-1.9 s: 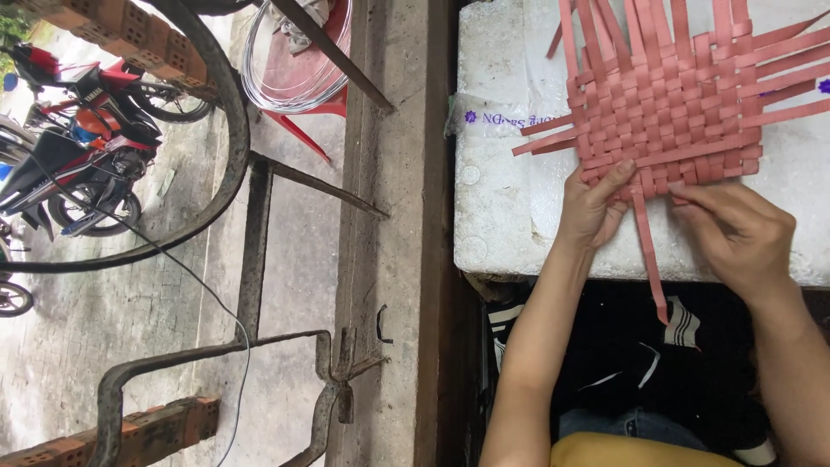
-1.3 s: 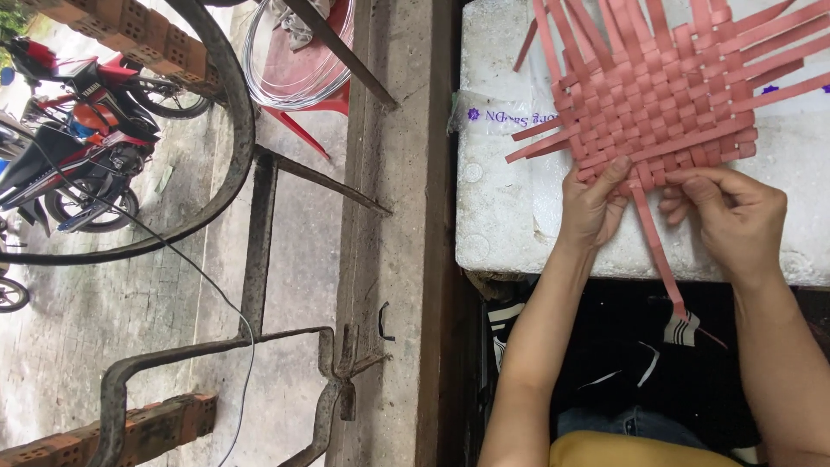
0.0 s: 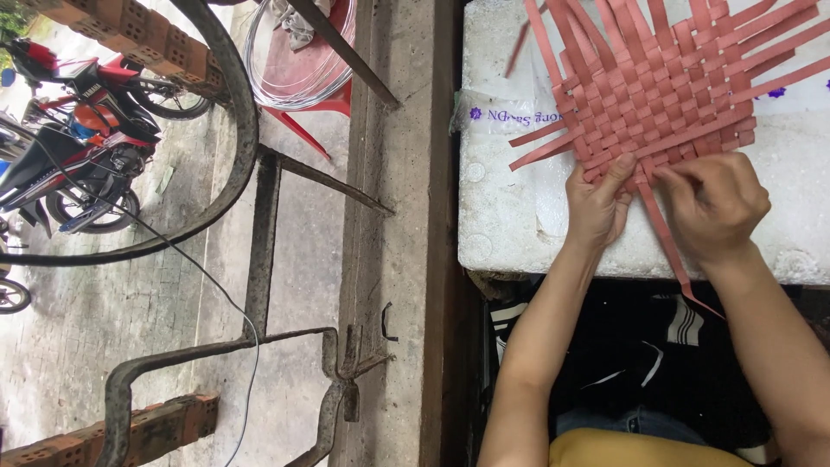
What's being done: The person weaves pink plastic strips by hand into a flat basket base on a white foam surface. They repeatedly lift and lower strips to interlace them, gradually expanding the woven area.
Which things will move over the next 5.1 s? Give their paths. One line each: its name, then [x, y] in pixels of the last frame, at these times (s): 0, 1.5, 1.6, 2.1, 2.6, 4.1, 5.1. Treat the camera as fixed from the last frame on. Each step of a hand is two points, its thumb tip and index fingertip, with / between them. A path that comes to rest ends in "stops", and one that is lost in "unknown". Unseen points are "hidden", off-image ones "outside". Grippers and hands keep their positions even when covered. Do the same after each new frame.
pink woven plastic strip basket base: [654, 100] [653, 99] [652, 99] [645, 102] [647, 102] [696, 82] [674, 101]
left hand: [632, 160]/[619, 132] [630, 158]/[618, 133] [629, 159]/[617, 135] [621, 159]/[611, 141] [621, 158]/[616, 135] [612, 182]/[649, 120] [649, 175]/[665, 174]
right hand: [661, 158]/[680, 171] [666, 168]/[672, 171] [662, 166]/[670, 166] [656, 159]/[678, 159] [659, 163]/[673, 169] [713, 164]/[714, 162] [681, 158]/[718, 148]

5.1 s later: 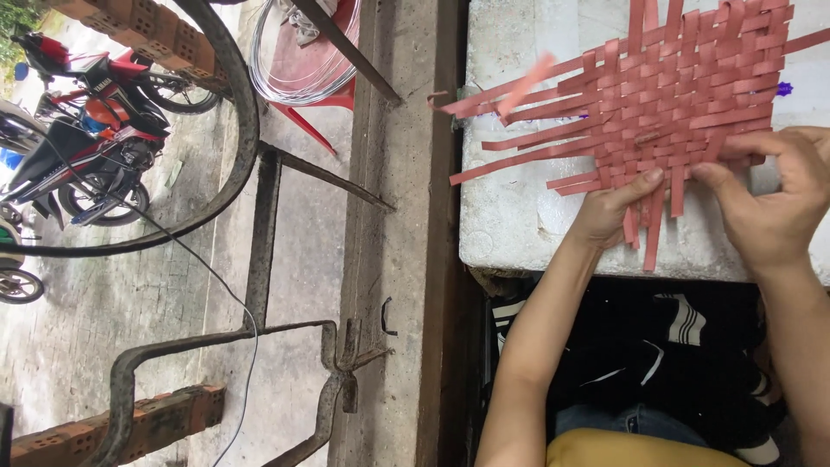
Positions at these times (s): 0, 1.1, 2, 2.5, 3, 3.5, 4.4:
pink woven plastic strip basket base: [683, 100] [678, 106] [666, 104] [670, 106] [647, 97] [641, 98] [659, 107]
left hand: [657, 175]/[673, 175] [649, 181]/[659, 169] [656, 168]/[674, 163] [657, 168]/[675, 157] [638, 156]/[646, 207] [630, 153]/[628, 157] [646, 154]/[651, 145]
right hand: [689, 159]/[727, 149] [692, 163]/[693, 168] [686, 155]/[695, 153] [686, 149]/[701, 148] [682, 147]/[679, 140] [678, 149]/[680, 160] [670, 149]/[674, 156]

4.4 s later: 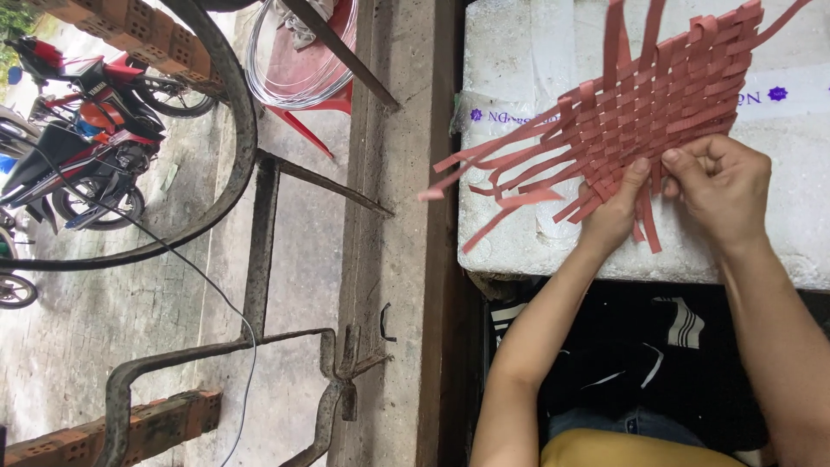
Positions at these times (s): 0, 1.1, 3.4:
pink woven plastic strip basket base: [654, 110] [652, 107] [718, 98]
left hand: [641, 156]/[646, 148] [643, 163]/[641, 163] [577, 152]/[660, 138]
right hand: [665, 151]/[669, 158] [670, 156]/[711, 174] [792, 124]/[800, 77]

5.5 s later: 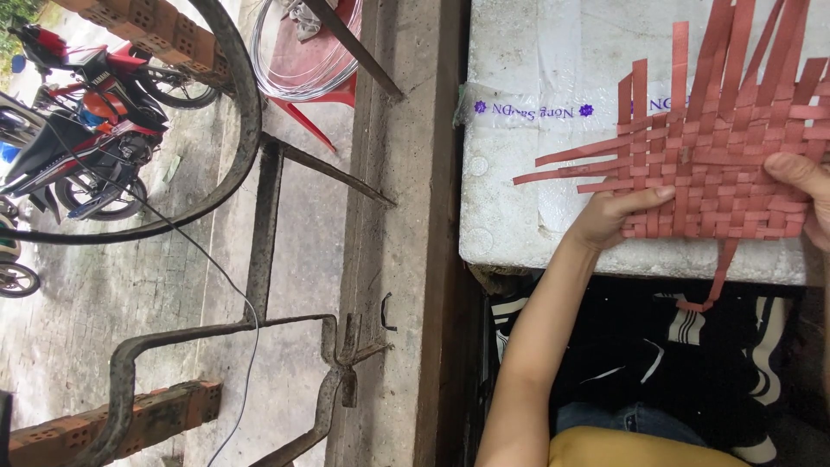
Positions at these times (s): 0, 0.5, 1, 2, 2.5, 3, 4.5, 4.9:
pink woven plastic strip basket base: [726, 169] [710, 160] [716, 162] [691, 95] [762, 87] stops
left hand: [659, 199]/[671, 188] [654, 187]/[665, 177] [652, 192]/[657, 165] [628, 176]/[659, 151] [722, 154]/[707, 203] [719, 155]/[731, 153] [721, 163]/[721, 156] [723, 161]/[719, 183]

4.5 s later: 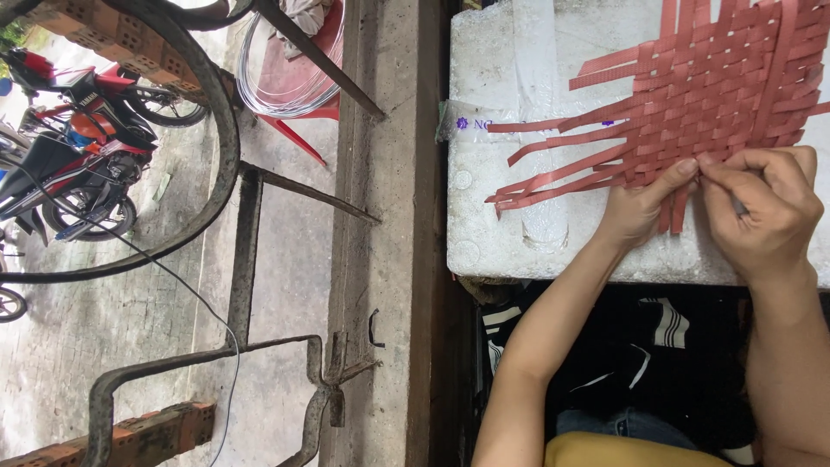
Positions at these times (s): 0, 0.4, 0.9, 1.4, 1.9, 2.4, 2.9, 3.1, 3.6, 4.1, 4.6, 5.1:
pink woven plastic strip basket base: [724, 99] [725, 96] [720, 94] [712, 95] [700, 97] [727, 104] [729, 110] [729, 113] [731, 95] [734, 98] [737, 100] [727, 94]
left hand: [691, 166]/[691, 160] [694, 164]/[691, 185] [692, 166]/[697, 154] [690, 158]/[701, 175] [672, 155]/[672, 152] [688, 166]/[704, 166] [696, 173]/[671, 223] [697, 175]/[704, 181] [672, 163]/[692, 145] [640, 155]/[701, 158] [657, 162]/[711, 166] [661, 159]/[702, 145]
right hand: [710, 157]/[703, 161] [715, 156]/[707, 158] [709, 158]/[708, 152] [697, 155]/[699, 159] [680, 179]/[690, 162] [698, 158]/[708, 158] [683, 188]/[728, 145] [697, 187]/[725, 147] [714, 166]/[717, 164] [692, 187]/[694, 188] [684, 210]/[678, 200] [693, 210]/[682, 196]

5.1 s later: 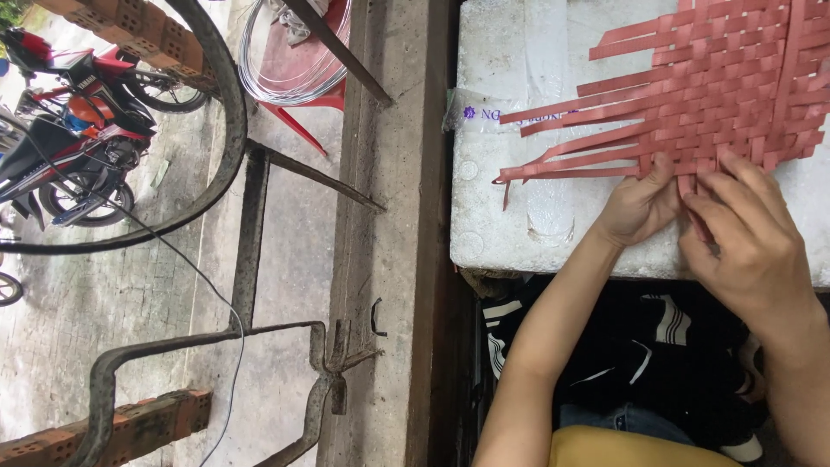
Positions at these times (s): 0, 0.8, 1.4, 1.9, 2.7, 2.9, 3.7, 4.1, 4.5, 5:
left hand: [666, 154]/[708, 140] [674, 162]/[696, 164] [668, 162]/[695, 163] [675, 164]/[701, 152] [673, 157]/[701, 150] [669, 157]/[693, 155] [661, 157]/[689, 144] [674, 159]/[708, 165] [681, 156]/[698, 143] [692, 161]/[696, 142]
right hand: [697, 204]/[686, 190] [704, 163]/[734, 147] [689, 170]/[690, 167] [700, 160]/[697, 156] [679, 169]/[702, 174] [679, 170]/[699, 173] [680, 149]/[699, 160] [694, 145]/[719, 160] [704, 123]/[720, 98] [726, 129]/[727, 135]

